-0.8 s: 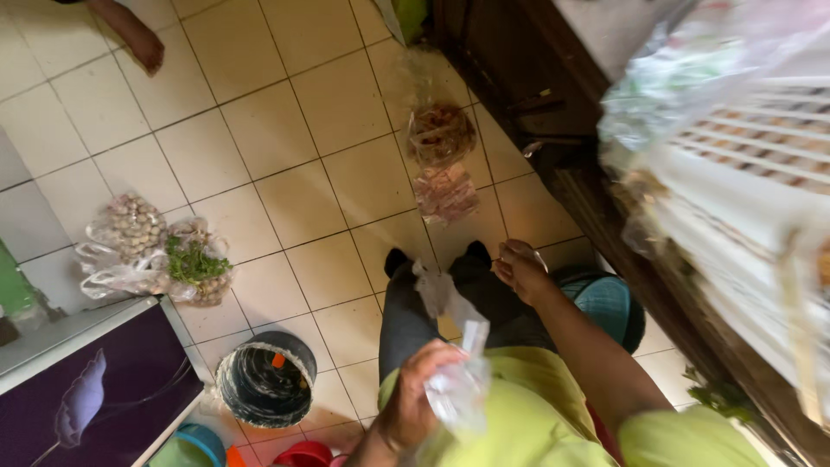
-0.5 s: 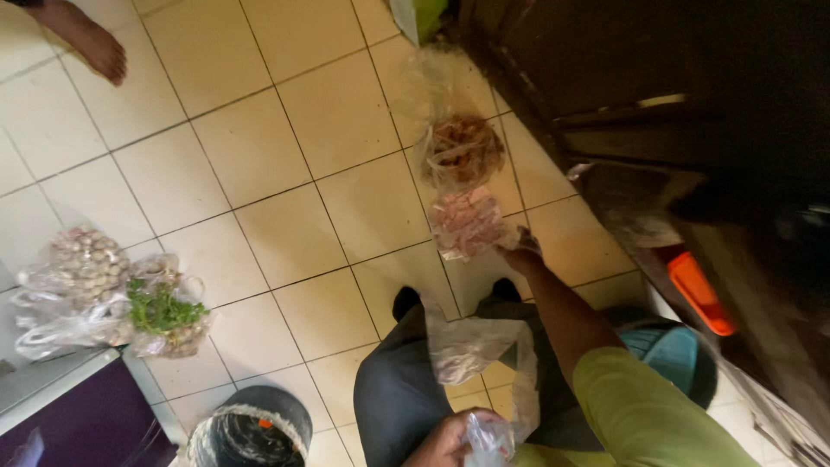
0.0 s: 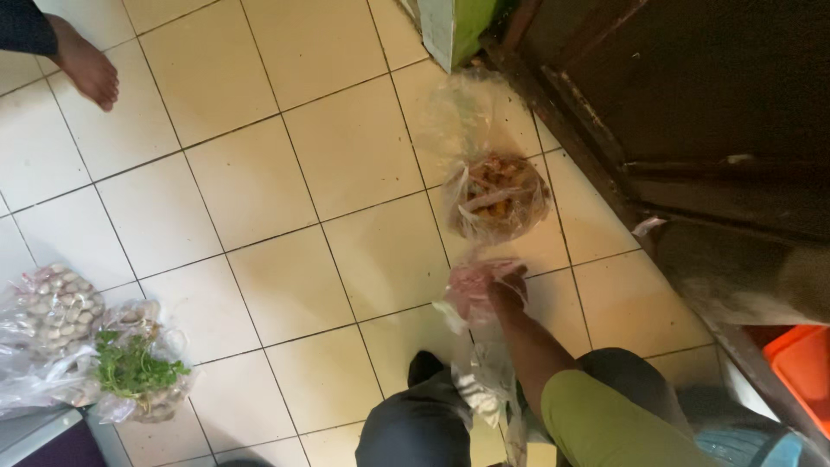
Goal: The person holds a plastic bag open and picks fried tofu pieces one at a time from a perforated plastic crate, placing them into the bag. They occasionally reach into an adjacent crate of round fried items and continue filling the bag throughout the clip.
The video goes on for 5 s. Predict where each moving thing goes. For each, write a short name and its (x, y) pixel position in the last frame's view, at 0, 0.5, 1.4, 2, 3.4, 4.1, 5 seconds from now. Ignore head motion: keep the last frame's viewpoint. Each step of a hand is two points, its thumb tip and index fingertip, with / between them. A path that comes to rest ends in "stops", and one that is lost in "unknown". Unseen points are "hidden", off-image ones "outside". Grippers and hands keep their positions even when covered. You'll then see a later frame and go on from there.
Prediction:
clear plastic bag: (499, 402) outside hidden hidden hidden hidden hidden
pink printed plastic packet: (480, 288) (477, 425) hidden hidden hidden hidden hidden
left hand: outside/(519, 455) outside unknown
right hand: (465, 294)/(480, 280) (505, 365)/(499, 359) unknown

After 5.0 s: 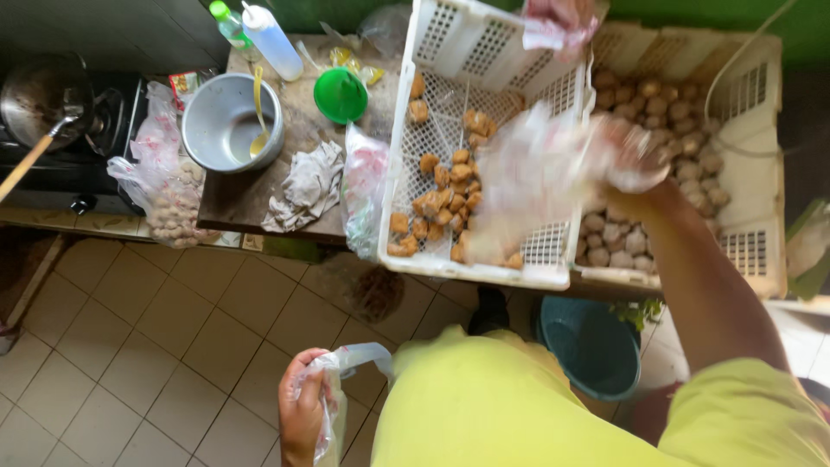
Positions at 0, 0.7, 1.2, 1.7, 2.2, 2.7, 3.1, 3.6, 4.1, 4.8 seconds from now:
clear plastic bag: (340, 383) (401, 387) (395, 333) (396, 339) (399, 340) (380, 334) (440, 323) (401, 345) (375, 366) (394, 373)
translucent red-printed plastic wrapper: (534, 175) (514, 14) hidden hidden hidden hidden hidden hidden hidden hidden
left hand: (320, 366)/(328, 355) (378, 388)/(374, 371) (424, 327)/(421, 308) (341, 315)/(361, 315) (327, 311)/(324, 295) (427, 335)/(440, 333) (346, 338)/(336, 332) (370, 357)/(368, 321) (342, 371)/(338, 340) (366, 351)/(365, 345)
right hand: (583, 164)/(579, 142) (504, 30)/(515, 16) (510, 227)/(517, 152) (544, 319)/(527, 314) (475, 339)/(471, 332) (424, 352)/(441, 339) (512, 291)/(506, 293) (537, 318)/(537, 291) (592, 254)/(585, 237) (570, 249)/(566, 238)

